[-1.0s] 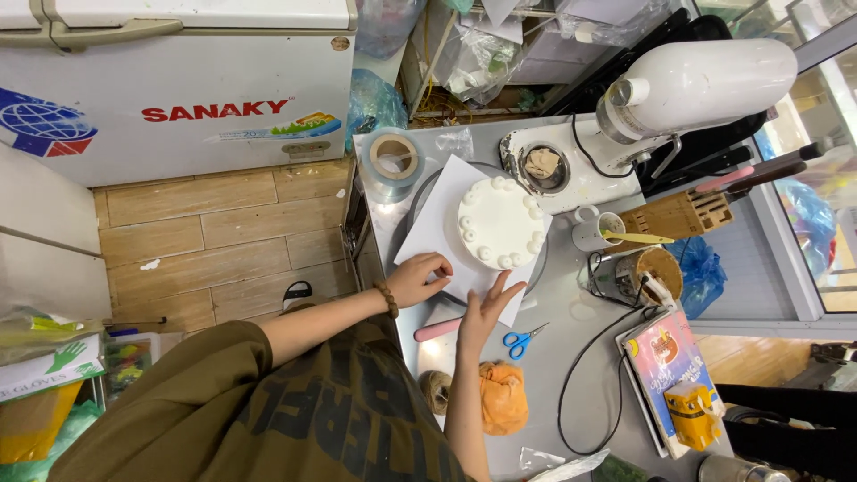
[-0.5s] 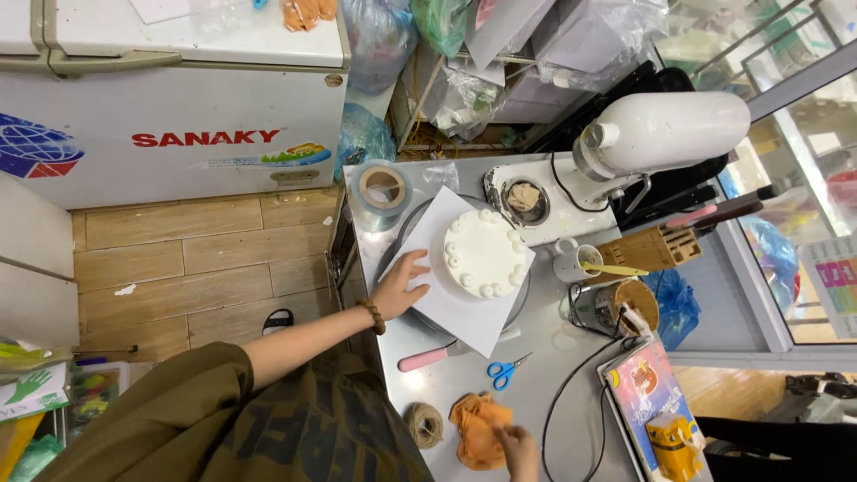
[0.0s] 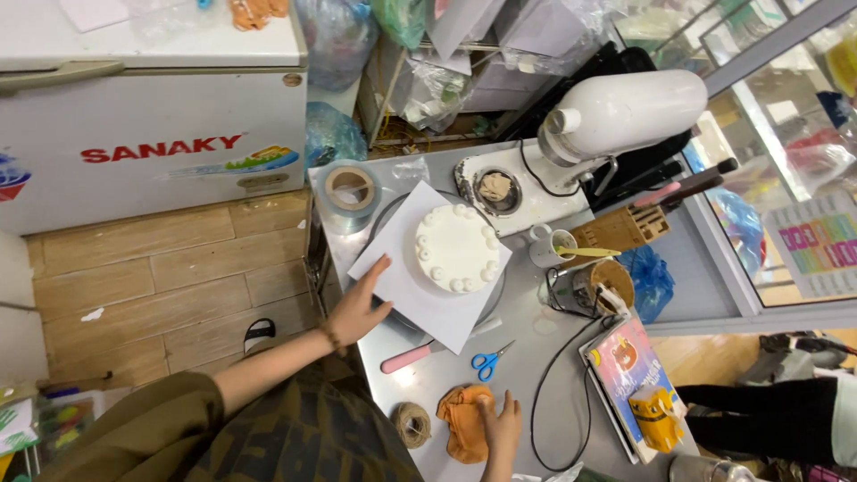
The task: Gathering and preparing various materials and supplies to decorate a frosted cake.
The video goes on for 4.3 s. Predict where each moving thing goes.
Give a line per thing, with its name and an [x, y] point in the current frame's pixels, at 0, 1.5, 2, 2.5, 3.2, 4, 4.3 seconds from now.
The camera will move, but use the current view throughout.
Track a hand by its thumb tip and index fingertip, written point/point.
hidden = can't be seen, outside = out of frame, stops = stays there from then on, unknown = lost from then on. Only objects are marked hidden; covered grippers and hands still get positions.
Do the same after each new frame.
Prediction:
orange cloth: [465, 420] [478, 409] [462, 417] stops
roll of clear tape: [348, 191] [348, 191] [369, 215] [377, 194] [366, 203] stops
white hot glue gun: [609, 299] [609, 299] [609, 299] [609, 299] [610, 314] [564, 348] [537, 368]
left hand: [390, 305]/[384, 253] [337, 189]/[344, 184] [378, 235]/[351, 241] [371, 208]/[361, 180] [325, 263]/[313, 256] [355, 257]/[355, 266] [350, 254]/[343, 254]
right hand: [480, 399]/[511, 388] [489, 422]/[510, 417] unknown

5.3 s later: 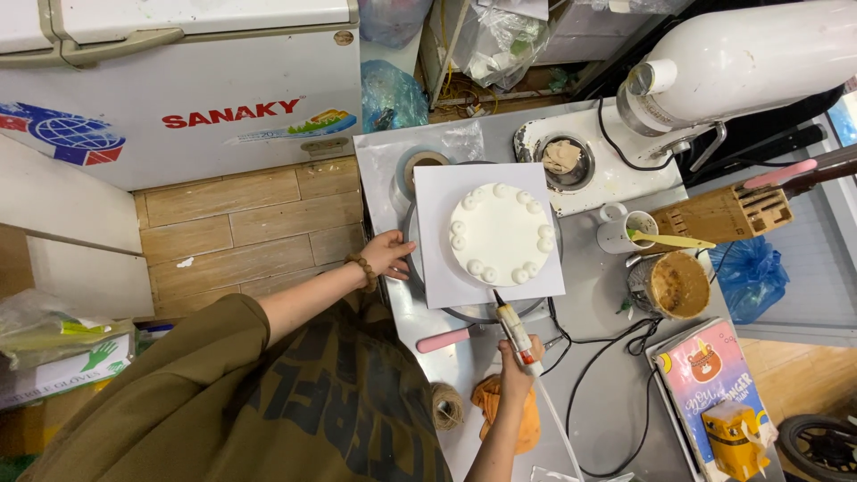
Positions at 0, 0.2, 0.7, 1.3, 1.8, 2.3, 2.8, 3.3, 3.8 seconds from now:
white hot glue gun: [517, 335] [517, 336] [510, 336] [648, 328] [658, 293] stops
ball of jute twine: [446, 406] [446, 406] [446, 406] [446, 406] [446, 406] [446, 406] [446, 406] [425, 370] [252, 325]
left hand: [414, 242]/[409, 249] [414, 243]/[408, 250] [413, 244]/[407, 251] [401, 246]/[400, 246] [388, 257]/[394, 265] [369, 250]/[386, 269] [383, 296]/[390, 301] [351, 318]/[362, 317] [286, 321]/[299, 273]
right hand: [497, 340]/[506, 344] [498, 339]/[508, 338] [491, 343]/[504, 340] [636, 317]/[643, 314] [664, 375]/[676, 380] [625, 347]/[658, 343] [487, 409]/[514, 386] [412, 374]/[452, 346] [342, 342]/[361, 308]

